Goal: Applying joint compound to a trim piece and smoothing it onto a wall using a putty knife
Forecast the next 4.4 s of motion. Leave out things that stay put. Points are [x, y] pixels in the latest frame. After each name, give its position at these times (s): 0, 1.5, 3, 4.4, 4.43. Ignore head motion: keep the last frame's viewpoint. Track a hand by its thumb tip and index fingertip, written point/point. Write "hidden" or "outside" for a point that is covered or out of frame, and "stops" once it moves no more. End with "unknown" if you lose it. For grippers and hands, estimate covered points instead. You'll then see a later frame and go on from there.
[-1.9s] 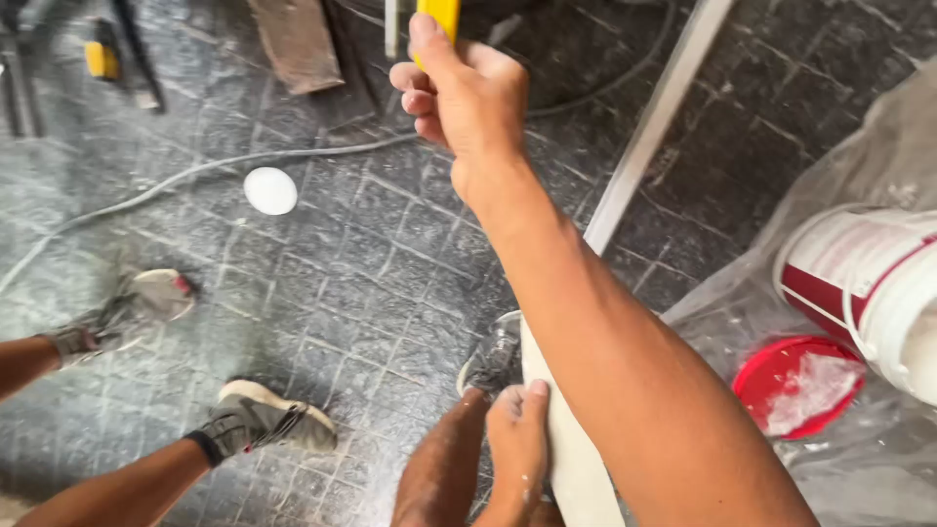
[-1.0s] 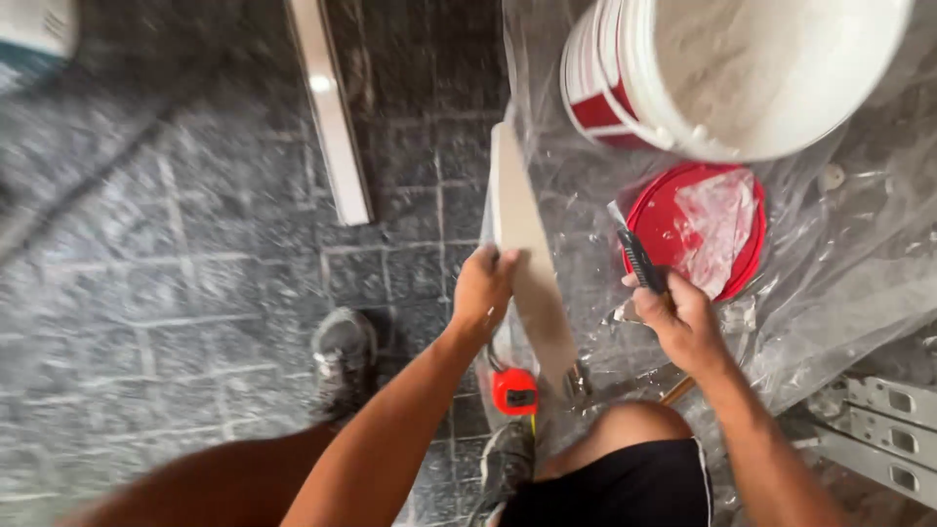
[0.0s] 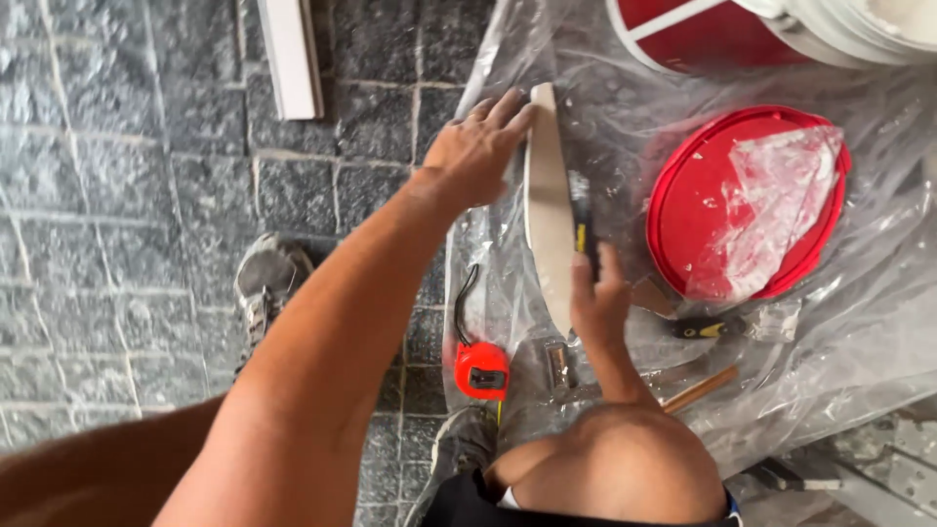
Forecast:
black and yellow utility knife: [584, 242] [553, 157] [547, 164] [573, 167] [574, 163]
left hand: [490, 176]/[536, 100] [494, 237]/[534, 209] [488, 246]/[531, 217] [503, 228]/[519, 223] [503, 229]/[519, 222]
right hand: [580, 257]/[583, 251] [554, 181]/[563, 134] [547, 181]/[556, 130] [564, 166]/[557, 158] [561, 166]/[556, 162]

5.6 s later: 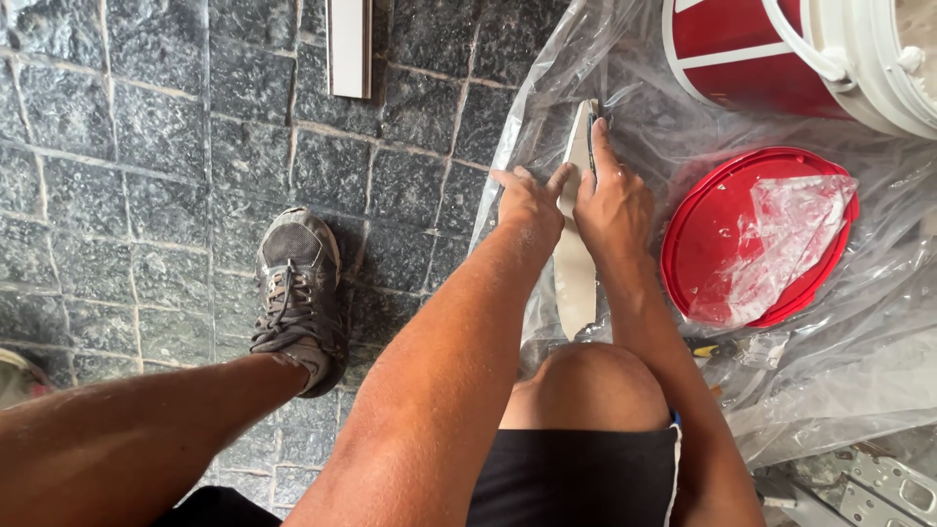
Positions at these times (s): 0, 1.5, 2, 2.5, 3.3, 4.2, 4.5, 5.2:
black and yellow utility knife: [593, 161] [593, 171] [592, 175] [596, 183] [595, 195] [597, 221] [596, 223] [595, 243]
left hand: [535, 230]/[548, 210] [529, 251]/[571, 221] [529, 256]/[573, 222] [537, 246]/[572, 220] [562, 235]/[572, 205] [547, 232]/[570, 232] stops
right hand: [589, 176]/[598, 120] [587, 183]/[599, 127] [586, 188]/[599, 133] [591, 196]/[603, 140] [594, 214]/[603, 161] [594, 237]/[603, 185] [592, 239]/[601, 189] [591, 256]/[600, 208]

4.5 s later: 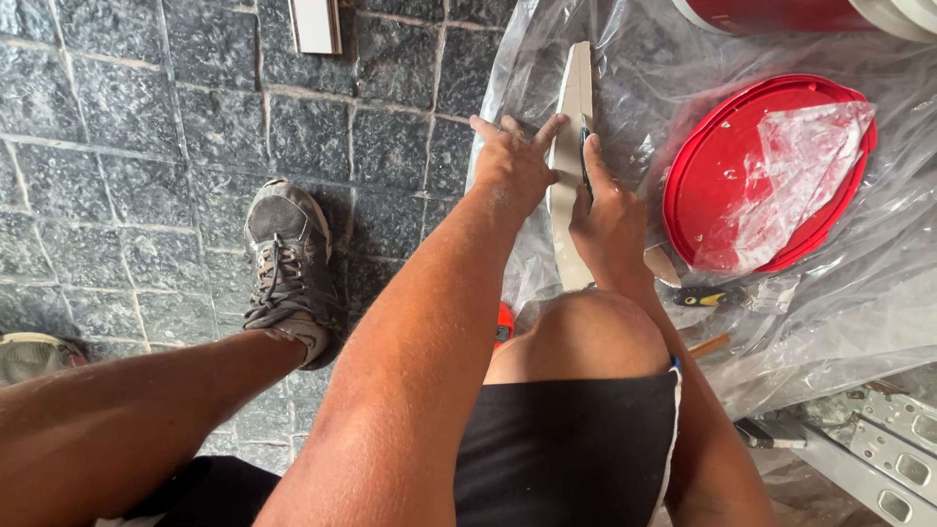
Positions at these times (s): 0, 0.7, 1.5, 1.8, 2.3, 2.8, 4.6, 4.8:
tapered beige drywall trim piece: [567, 171] [568, 173] [570, 174] [572, 174] [571, 172] [577, 181] hidden [872, 167]
black and yellow utility knife: [586, 173] [586, 194] [586, 212] [587, 216] [587, 220] [603, 241] hidden [897, 371]
right hand: [582, 190]/[589, 135] [582, 208]/[589, 156] [585, 225]/[591, 175] [585, 232]/[592, 184] [585, 240]/[593, 190] [566, 253]/[613, 218] [614, 421]/[670, 394] [764, 395]/[887, 364]

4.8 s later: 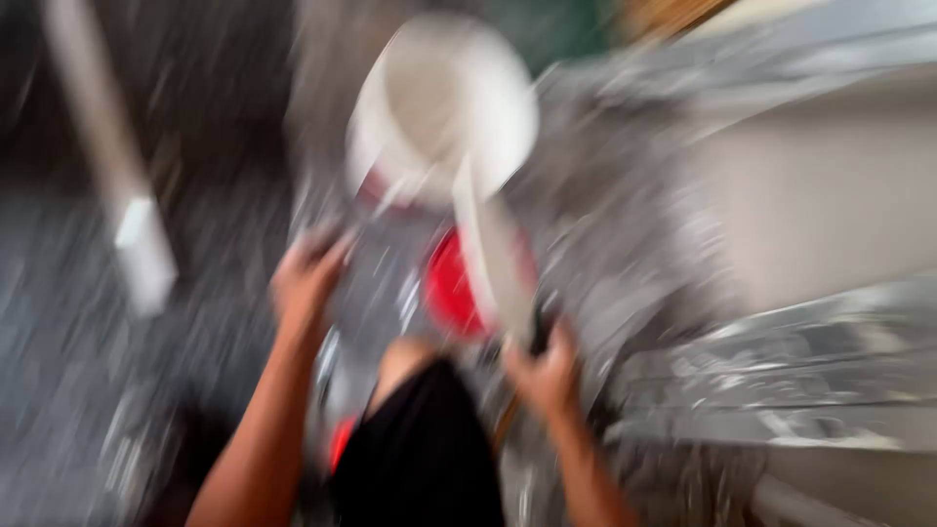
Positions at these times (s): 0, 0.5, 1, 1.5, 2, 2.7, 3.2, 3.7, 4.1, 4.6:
tapered beige drywall trim piece: [493, 256] [405, 252] [396, 320] [391, 310] stops
black and yellow utility knife: [543, 328] [470, 305] [461, 346] [443, 333] [427, 312] [423, 311] [418, 313] [416, 315] [442, 327] [419, 313]
left hand: [349, 268]/[341, 259] [412, 277]/[406, 264] [399, 324]/[393, 307] [382, 318]/[381, 288] [387, 349]/[396, 324] [385, 351]/[397, 327] [381, 348]/[395, 326] [381, 351]/[394, 328] [388, 347]/[395, 323] [391, 347]/[397, 325]
right hand: [509, 362]/[541, 327] [445, 321]/[460, 289] [452, 351]/[461, 334] [441, 339]/[438, 318] [417, 315]/[417, 304] [411, 309]/[415, 307] [409, 316]/[414, 309] [411, 318]/[417, 313] [437, 328]/[446, 327] [421, 321]/[416, 309]

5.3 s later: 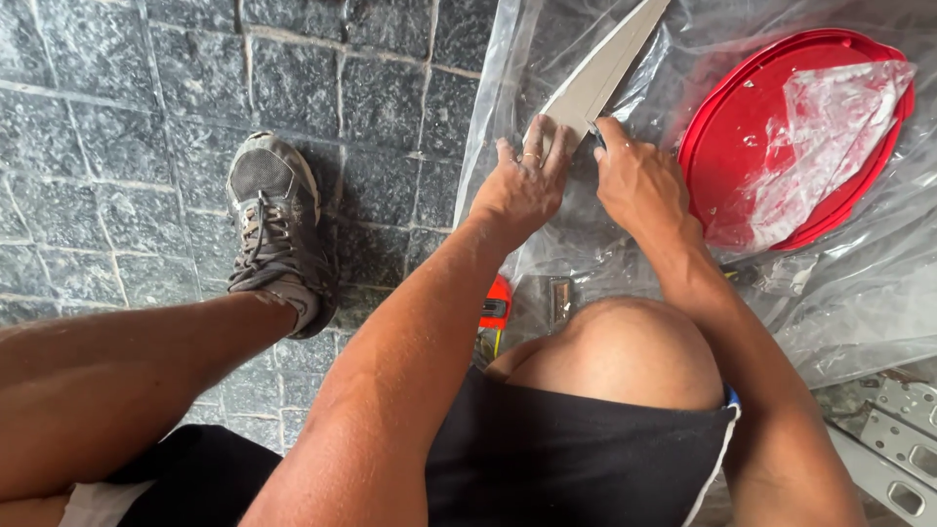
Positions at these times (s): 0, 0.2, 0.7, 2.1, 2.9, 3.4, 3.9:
tapered beige drywall trim piece: [574, 111] [575, 109] [571, 112] [556, 133] [581, 173] [576, 165] [579, 176]
black and yellow utility knife: [603, 143] [603, 141] [597, 144] [556, 193] [647, 172] [639, 133] [616, 104]
left hand: [540, 183]/[565, 153] [537, 184]/[565, 153] [543, 180]/[563, 149] [477, 190]/[492, 174] [546, 144]/[581, 110] [548, 92]/[589, 73] [578, 138]/[582, 98]
right hand: [603, 156]/[599, 134] [599, 154]/[598, 132] [597, 155]/[599, 141] [511, 229]/[575, 144] [635, 159]/[678, 97] [621, 129]/[660, 61] [604, 108]/[624, 44]

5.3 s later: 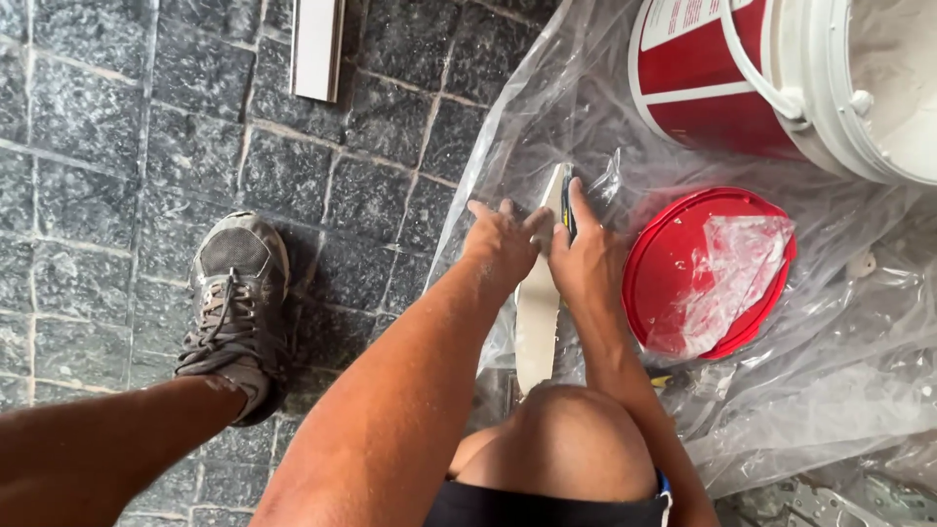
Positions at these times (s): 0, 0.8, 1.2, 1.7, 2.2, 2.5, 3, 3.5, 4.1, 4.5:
black and yellow utility knife: [567, 222] [573, 229] [572, 232] [571, 250] [570, 270] [568, 287] [569, 291] [566, 309] [562, 321] [585, 317]
left hand: [521, 253]/[536, 247] [521, 253]/[534, 248] [523, 254]/[533, 249] [519, 252]/[531, 250] [520, 253]/[536, 250] [523, 254]/[535, 249] [533, 270]/[542, 263] [515, 279]/[536, 270] [515, 283]/[540, 272] [526, 279]/[542, 269]
right hand: [562, 226]/[577, 181] [568, 232]/[574, 188] [567, 240]/[574, 194] [568, 254]/[573, 209] [566, 279]/[572, 234] [562, 293]/[570, 248] [560, 287]/[568, 247] [561, 312]/[566, 270] [558, 330]/[564, 292] [577, 321]/[581, 274]

